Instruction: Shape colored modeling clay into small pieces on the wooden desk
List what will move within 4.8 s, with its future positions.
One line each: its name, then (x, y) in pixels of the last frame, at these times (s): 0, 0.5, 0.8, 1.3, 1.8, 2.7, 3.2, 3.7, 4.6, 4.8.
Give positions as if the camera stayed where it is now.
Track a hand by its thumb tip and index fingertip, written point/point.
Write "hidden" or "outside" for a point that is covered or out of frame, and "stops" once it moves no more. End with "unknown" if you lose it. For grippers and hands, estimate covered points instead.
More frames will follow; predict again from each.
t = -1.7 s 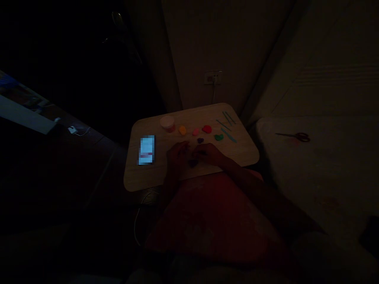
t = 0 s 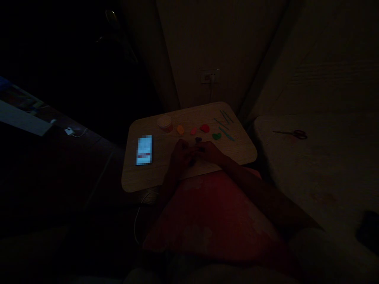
right hand: (193, 154)/(193, 153) (194, 151)/(193, 149) (195, 149)/(191, 150) (193, 148)/(195, 151) (197, 145)/(191, 143) (198, 144)/(191, 144) (194, 149)/(196, 150) (195, 145)/(197, 151) (196, 144)/(195, 149) (193, 149)/(196, 151)

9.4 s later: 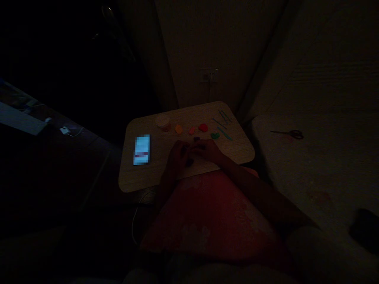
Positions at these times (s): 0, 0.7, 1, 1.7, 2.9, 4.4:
right hand: (192, 151)/(191, 150) (197, 144)/(190, 142) (193, 145)/(193, 145) (197, 145)/(192, 142) (196, 143)/(191, 143) (190, 150)/(196, 151)

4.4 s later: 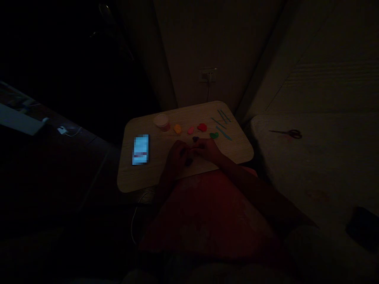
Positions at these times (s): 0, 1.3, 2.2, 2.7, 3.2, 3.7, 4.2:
right hand: (189, 150)/(195, 151) (194, 145)/(189, 142) (192, 147)/(194, 145) (195, 143)/(190, 142) (191, 146)/(197, 147) (194, 143)/(189, 141) (193, 143)/(199, 152)

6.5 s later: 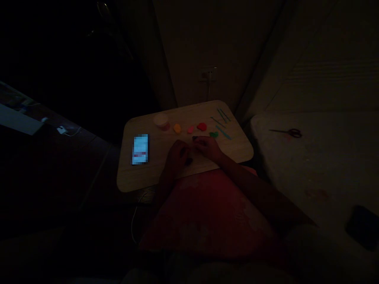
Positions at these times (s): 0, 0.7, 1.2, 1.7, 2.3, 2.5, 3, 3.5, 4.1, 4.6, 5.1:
dark clay lump: (189, 161) (189, 161) (189, 161) (189, 161) (189, 161) (189, 161) (189, 161) (189, 161) (187, 161) (162, 157) (165, 158)
left hand: (189, 150)/(190, 150) (189, 150)/(190, 150) (188, 149)/(190, 150) (189, 150)/(190, 151) (189, 150)/(190, 151) (189, 149)/(190, 148) (182, 146)/(181, 143) (182, 147)/(184, 146) (192, 160)/(191, 151) (168, 153)/(166, 153) (170, 155)/(168, 154)
right hand: (192, 145)/(194, 147) (194, 145)/(189, 144) (194, 140)/(193, 146) (195, 143)/(193, 142) (197, 140)/(193, 141) (195, 145)/(192, 138) (192, 154)/(180, 149) (196, 155)/(186, 149) (190, 156)/(179, 149) (175, 160)/(168, 150) (184, 168)/(176, 154)

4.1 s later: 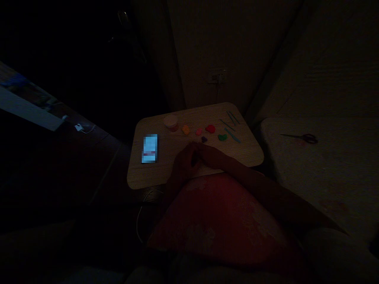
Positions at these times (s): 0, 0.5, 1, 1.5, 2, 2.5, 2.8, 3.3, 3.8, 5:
dark clay lump: (194, 161) (170, 156) (173, 157) (177, 157) (178, 156) (180, 157) (179, 155) (178, 151) (185, 139) (191, 141)
left hand: (199, 160)/(198, 151) (176, 153)/(174, 152) (178, 154)/(176, 153) (180, 156)/(180, 153) (179, 157)/(181, 152) (181, 156)/(183, 152) (182, 158)/(183, 150) (181, 150)/(181, 145) (188, 133)/(190, 134) (196, 142)/(194, 139)
right hand: (197, 156)/(187, 149) (182, 160)/(175, 149) (191, 168)/(183, 154) (190, 162)/(186, 145) (180, 155)/(176, 143) (191, 165)/(186, 151) (185, 155)/(178, 147) (191, 153)/(182, 147) (195, 146)/(188, 142) (207, 144)/(202, 134)

